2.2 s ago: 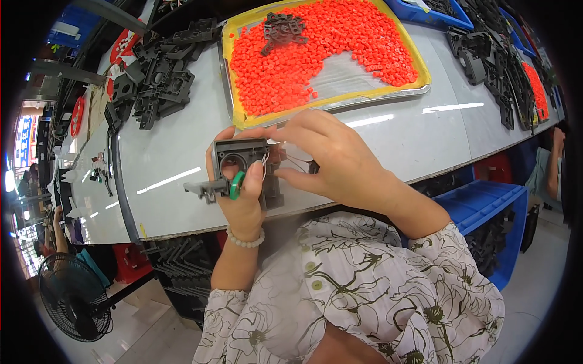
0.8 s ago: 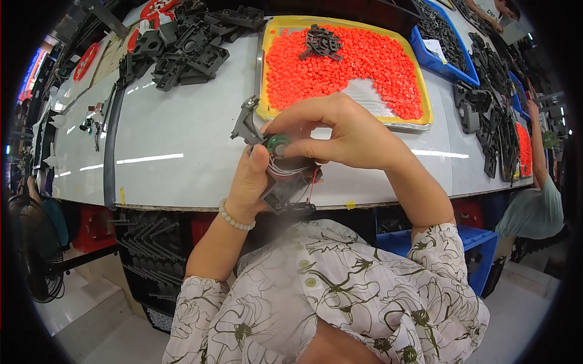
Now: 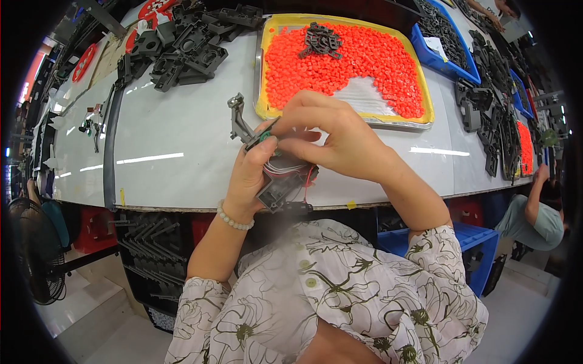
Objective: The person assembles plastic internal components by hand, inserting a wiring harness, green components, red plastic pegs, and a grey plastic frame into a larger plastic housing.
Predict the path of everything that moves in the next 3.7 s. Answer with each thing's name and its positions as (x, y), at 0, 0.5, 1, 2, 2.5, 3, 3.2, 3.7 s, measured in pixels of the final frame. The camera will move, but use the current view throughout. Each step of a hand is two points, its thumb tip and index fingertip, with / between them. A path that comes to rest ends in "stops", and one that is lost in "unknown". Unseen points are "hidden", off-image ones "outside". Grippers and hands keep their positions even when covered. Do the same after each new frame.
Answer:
grey housing assembly with green speaker and rail: (281, 171) (264, 151) (257, 146) (271, 152) (271, 155) (271, 148) stops
left hand: (267, 135)/(294, 122) (255, 130)/(267, 109) (250, 130)/(241, 101) (270, 137)/(260, 110) (272, 143)/(258, 114) (267, 131)/(262, 106) (268, 130)/(266, 108) (272, 136)/(274, 114)
right hand: (289, 147)/(284, 136) (319, 141)/(319, 124) (305, 162)/(301, 170) (295, 165)/(297, 177) (296, 171)/(279, 154) (298, 167)/(289, 145) (312, 158)/(315, 131) (295, 164)/(298, 163)

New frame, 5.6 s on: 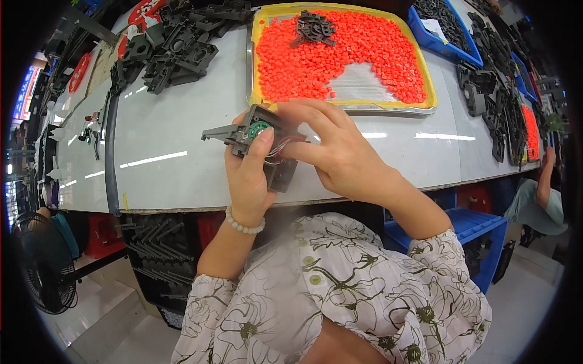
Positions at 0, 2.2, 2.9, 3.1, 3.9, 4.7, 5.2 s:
grey housing assembly with green speaker and rail: (271, 146) (281, 159) (277, 158) (285, 157) (280, 159) (279, 161) (273, 160)
flat grey plastic cover: (475, 102) (462, 110) (428, 148) (418, 150) (290, 179) (283, 176) (280, 176)
left hand: (262, 131)/(264, 108) (224, 140)/(278, 119) (211, 147)/(270, 115) (217, 146)/(278, 113) (228, 157)/(283, 116) (227, 159)/(281, 117) (267, 188)/(278, 117)
right hand: (310, 152)/(293, 147) (464, 129)/(465, 109) (422, 154)/(435, 131) (412, 160)/(423, 127) (312, 183)/(307, 133) (311, 183)/(305, 131) (310, 184)/(298, 132)

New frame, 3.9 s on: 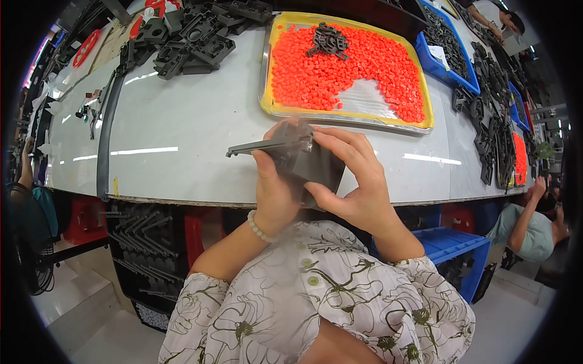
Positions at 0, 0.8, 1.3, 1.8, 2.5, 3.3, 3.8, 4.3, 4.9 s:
grey housing assembly with green speaker and rail: (290, 159) (288, 161) (284, 159) (279, 158) (274, 150) (269, 150) (272, 153) (271, 153) (266, 151)
flat grey plastic cover: (319, 171) (313, 167) (312, 166) (320, 160) (329, 147) (305, 148) (326, 144) (323, 142) (284, 151)
left hand: (240, 149)/(296, 119) (239, 152)/(293, 119) (281, 183)/(289, 119) (285, 179)/(284, 118) (268, 166)/(283, 114) (275, 170)/(281, 114) (243, 169)/(273, 111) (247, 170)/(277, 109) (273, 167)/(273, 110)
right hand: (316, 186)/(320, 137) (316, 185)/(318, 135) (314, 187)/(313, 135) (305, 213)/(318, 130) (303, 211)/(329, 130) (301, 213)/(327, 133) (298, 214)/(325, 128) (300, 209)/(330, 127) (293, 212)/(327, 127)

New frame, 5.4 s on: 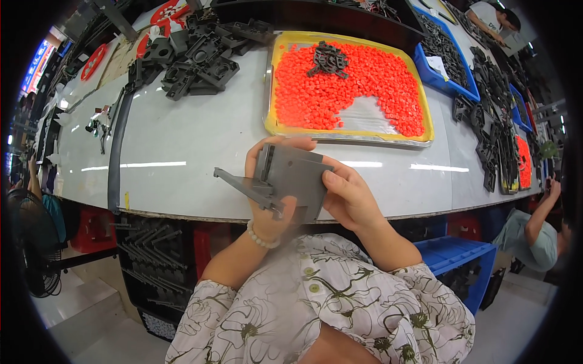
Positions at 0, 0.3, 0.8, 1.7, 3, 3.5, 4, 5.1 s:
grey housing assembly with green speaker and rail: (271, 175) (271, 176) (278, 162) (126, 252) (168, 290) hidden hidden hidden
flat grey plastic cover: (299, 180) (295, 180) (284, 180) (126, 259) hidden hidden hidden hidden
grey housing shell with round hole: hidden hidden hidden hidden hidden hidden (254, 35) (240, 77)
left hand: (294, 198)/(278, 136) (291, 188)/(282, 136) (266, 171)/(275, 143) (127, 256)/(115, 250) (147, 290)/(156, 288) (129, 298)/(135, 296) (184, 142)/(184, 130) (271, 95)/(238, 53)
right hand: (325, 168)/(301, 158) (325, 170)/(292, 165) (297, 190)/(304, 139) (250, 216)/(228, 207) (259, 200)/(238, 187) (299, 119)/(288, 97) (267, 47)/(269, 32) outside

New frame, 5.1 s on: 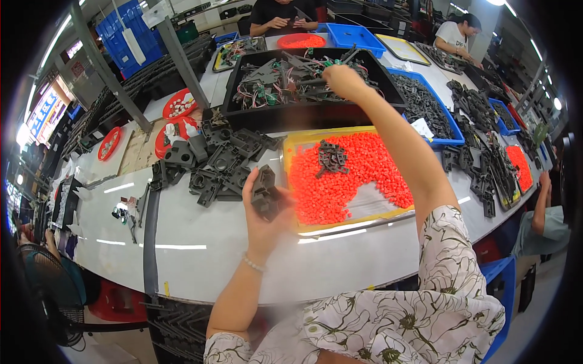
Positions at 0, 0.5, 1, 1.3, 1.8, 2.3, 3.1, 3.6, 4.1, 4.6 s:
grey housing shell with round hole: (266, 194) (272, 201) (298, 225) (312, 254) (312, 254) (318, 256) (287, 256) (287, 243) (265, 248) (294, 262)
long grey frame with wiring harness: (326, 78) (395, 18) (355, 222) (321, 244) (325, 250) (324, 251) (321, 238) (310, 224) (318, 230) (317, 248)
left hand: (294, 208)/(259, 170) (282, 212)/(263, 170) (322, 264)/(292, 193) (336, 284)/(313, 219) (341, 275)/(309, 218) (346, 277)/(311, 216) (254, 237)/(294, 220) (289, 266)/(284, 221) (281, 258)/(256, 217) (309, 278)/(294, 225)
right hand: (328, 80)/(330, 80) (422, 29)/(404, 22) (405, 186)/(379, 190) (367, 218)/(345, 216) (351, 254)/(344, 240) (346, 253)/(345, 244) (342, 239)/(336, 231) (332, 224)/(318, 224) (344, 233)/(333, 233) (342, 254)/(342, 242)

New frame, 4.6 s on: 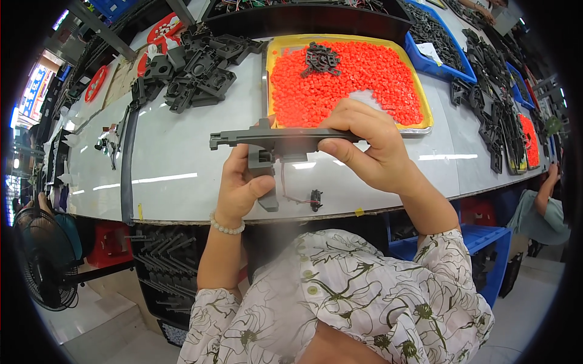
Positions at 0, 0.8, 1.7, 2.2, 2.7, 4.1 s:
grey housing shell with round hole: (262, 164) (281, 166) (283, 168) (250, 135) (258, 137) (265, 138)
long grey frame with wiring harness: (287, 140) (298, 148) (283, 141) (213, 99) (222, 111) (238, 102)
left hand: (278, 183)/(267, 121) (301, 192)/(282, 122) (306, 185)/(297, 134) (217, 148)/(255, 83) (226, 144)/(271, 93) (238, 141)/(283, 94)
right hand: (320, 151)/(320, 135) (329, 155)/(331, 140) (322, 141)/(321, 131) (366, 79)/(363, 73) (347, 80)/(343, 70) (366, 114)/(366, 112)

